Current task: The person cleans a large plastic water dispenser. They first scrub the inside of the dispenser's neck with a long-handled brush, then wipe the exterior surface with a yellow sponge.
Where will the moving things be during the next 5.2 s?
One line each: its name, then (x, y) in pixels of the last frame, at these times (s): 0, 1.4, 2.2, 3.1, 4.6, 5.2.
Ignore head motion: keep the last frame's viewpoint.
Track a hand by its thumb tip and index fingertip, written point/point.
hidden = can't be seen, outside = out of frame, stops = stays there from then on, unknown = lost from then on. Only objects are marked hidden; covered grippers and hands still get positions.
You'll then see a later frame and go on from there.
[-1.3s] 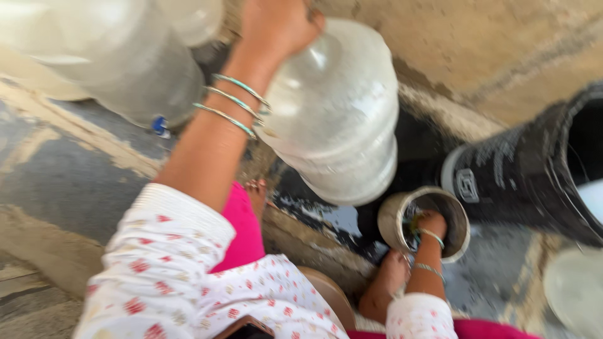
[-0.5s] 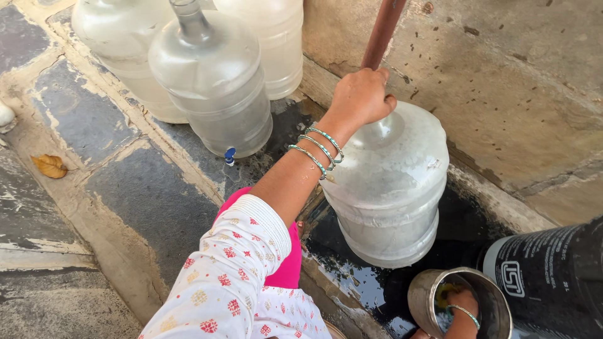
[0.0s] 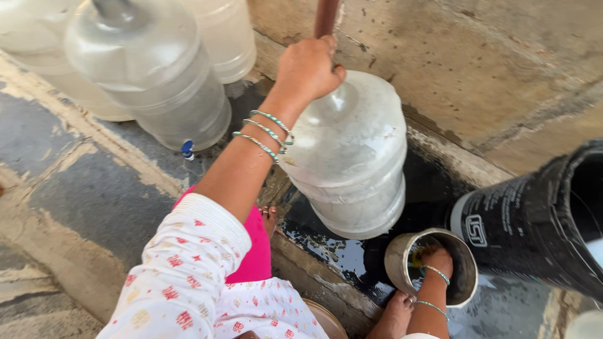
large translucent plastic water jug: (346, 151) (338, 153) (334, 155) (341, 150) (350, 138) (352, 136)
yellow sponge: (418, 256) (380, 86) (381, 134) (388, 115) (343, 181) (407, 194)
left hand: (340, 68)/(329, 51) (351, 80)/(343, 65) (356, 83)/(346, 66) (355, 79)/(342, 59) (330, 60)/(319, 47) (329, 59)/(324, 51)
right hand: (422, 246)/(429, 240) (397, 106)/(399, 84) (393, 129)/(401, 111) (366, 141)/(394, 112) (302, 213)/(341, 177) (411, 200)/(407, 191)

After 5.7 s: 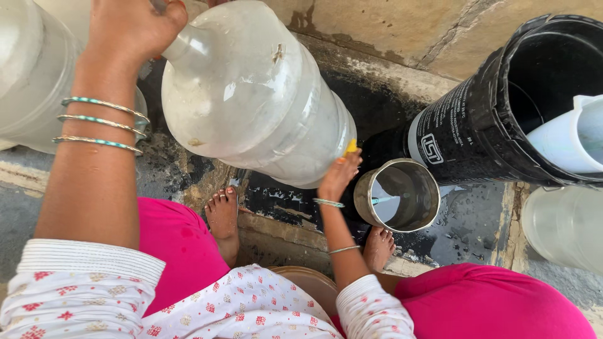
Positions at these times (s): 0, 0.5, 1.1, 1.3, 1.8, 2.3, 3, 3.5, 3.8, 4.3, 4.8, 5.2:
large translucent plastic water jug: (256, 96) (254, 96) (252, 96) (250, 96) (255, 94) (251, 89) (235, 101) (249, 92) (245, 88) (250, 85) (253, 88) (251, 91)
yellow sponge: (351, 148) (350, 141) (348, 132) (303, 118) (333, 118) (302, 79) (272, 60) (213, 113) (321, 130) (319, 154) (317, 135) (347, 137)
right hand: (342, 154)/(353, 144) (367, 171)/(333, 162) (341, 147)/(354, 130) (296, 162)/(313, 123) (317, 146)/(335, 121) (287, 120)/(310, 79) (251, 102)/(277, 54) (180, 167)/(200, 114) (298, 145)/(325, 120) (287, 168)/(322, 153) (293, 163)/(320, 137) (333, 149)/(349, 133)

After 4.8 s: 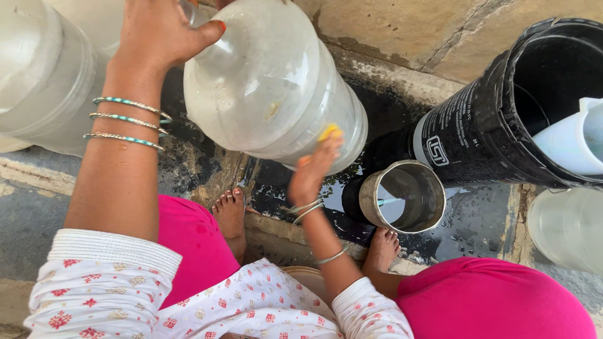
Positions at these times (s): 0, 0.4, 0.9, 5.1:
yellow sponge: (330, 134) (358, 136) (364, 123) (326, 158)
left hand: (214, 35)/(199, 8) (205, 36)/(180, 17) (214, 43)/(192, 21) unknown
right hand: (306, 161)/(333, 135) (344, 147)/(360, 133) (356, 139)/(370, 124) (304, 162)/(331, 154)

